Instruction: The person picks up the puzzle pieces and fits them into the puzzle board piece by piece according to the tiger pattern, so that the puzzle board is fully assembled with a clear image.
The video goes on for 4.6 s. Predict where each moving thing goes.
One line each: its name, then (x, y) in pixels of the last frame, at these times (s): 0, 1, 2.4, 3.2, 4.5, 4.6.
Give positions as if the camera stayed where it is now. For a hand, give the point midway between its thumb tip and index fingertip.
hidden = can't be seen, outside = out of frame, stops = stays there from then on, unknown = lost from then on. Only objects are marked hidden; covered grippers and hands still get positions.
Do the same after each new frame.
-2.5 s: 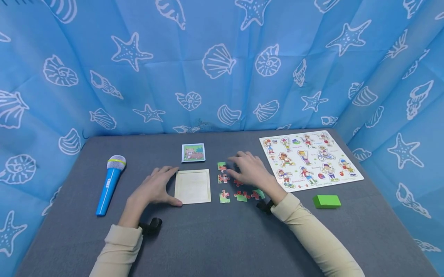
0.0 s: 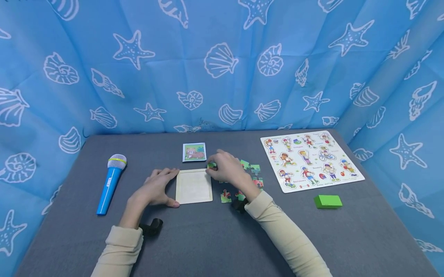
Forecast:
green and orange corner puzzle piece: (212, 165) (186, 175) stops
right hand: (210, 168) (185, 178) (188, 177) (188, 177) (221, 165) (225, 165)

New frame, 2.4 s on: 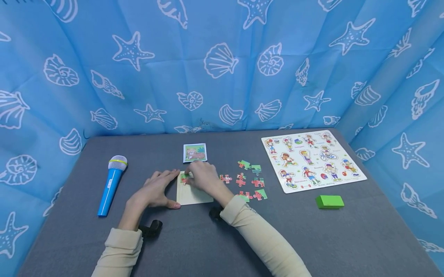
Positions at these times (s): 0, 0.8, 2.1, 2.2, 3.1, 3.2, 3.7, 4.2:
right hand: (189, 178) (189, 178) (222, 166) (225, 165) (244, 164) stops

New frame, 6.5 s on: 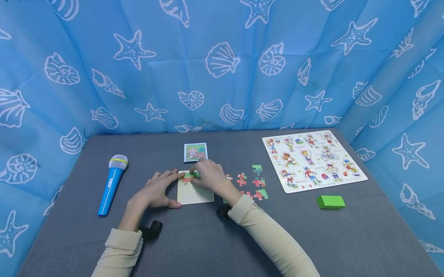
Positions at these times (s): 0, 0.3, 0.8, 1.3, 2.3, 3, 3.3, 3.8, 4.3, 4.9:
right hand: (194, 177) (193, 178) (194, 177) (194, 178) (195, 179) (234, 166) (250, 165) (255, 168) stops

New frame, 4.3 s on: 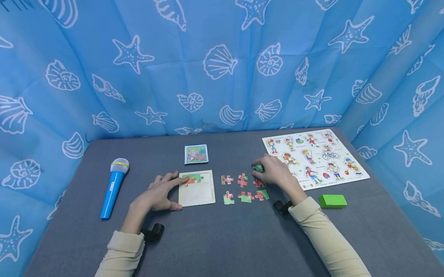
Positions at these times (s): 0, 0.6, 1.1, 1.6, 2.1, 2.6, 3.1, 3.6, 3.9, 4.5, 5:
green and teal corner puzzle piece: (257, 168) (257, 169) (257, 168) (256, 169) (255, 167) (242, 166) (224, 169) (211, 173) (206, 174) stops
right hand: (256, 170) (257, 170) (255, 169) (255, 170) (254, 169) (241, 167) (223, 170) (211, 175) (207, 177) (203, 178) (205, 180)

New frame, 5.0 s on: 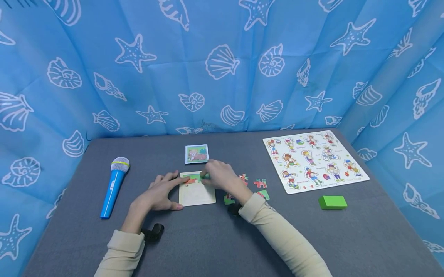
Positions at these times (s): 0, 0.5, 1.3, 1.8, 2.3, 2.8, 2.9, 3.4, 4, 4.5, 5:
red-orange edge puzzle piece: hidden hidden hidden hidden (227, 180) (227, 179) (227, 179) (226, 178) (222, 177) (205, 180) (188, 186)
right hand: (205, 180) (205, 180) (207, 178) (219, 175) (226, 179) (225, 181) (225, 180) (225, 180) (220, 179) (203, 183) (187, 190)

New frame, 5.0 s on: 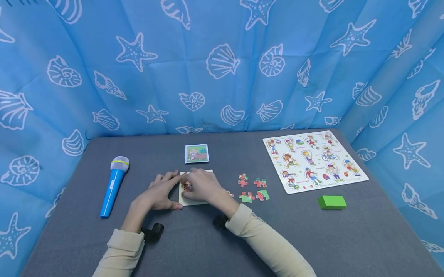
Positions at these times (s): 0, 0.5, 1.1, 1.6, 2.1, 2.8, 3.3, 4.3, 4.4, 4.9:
right hand: (187, 189) (187, 188) (191, 189) (192, 191) (191, 191) (192, 190) (199, 183) (233, 179) (234, 179) (241, 178)

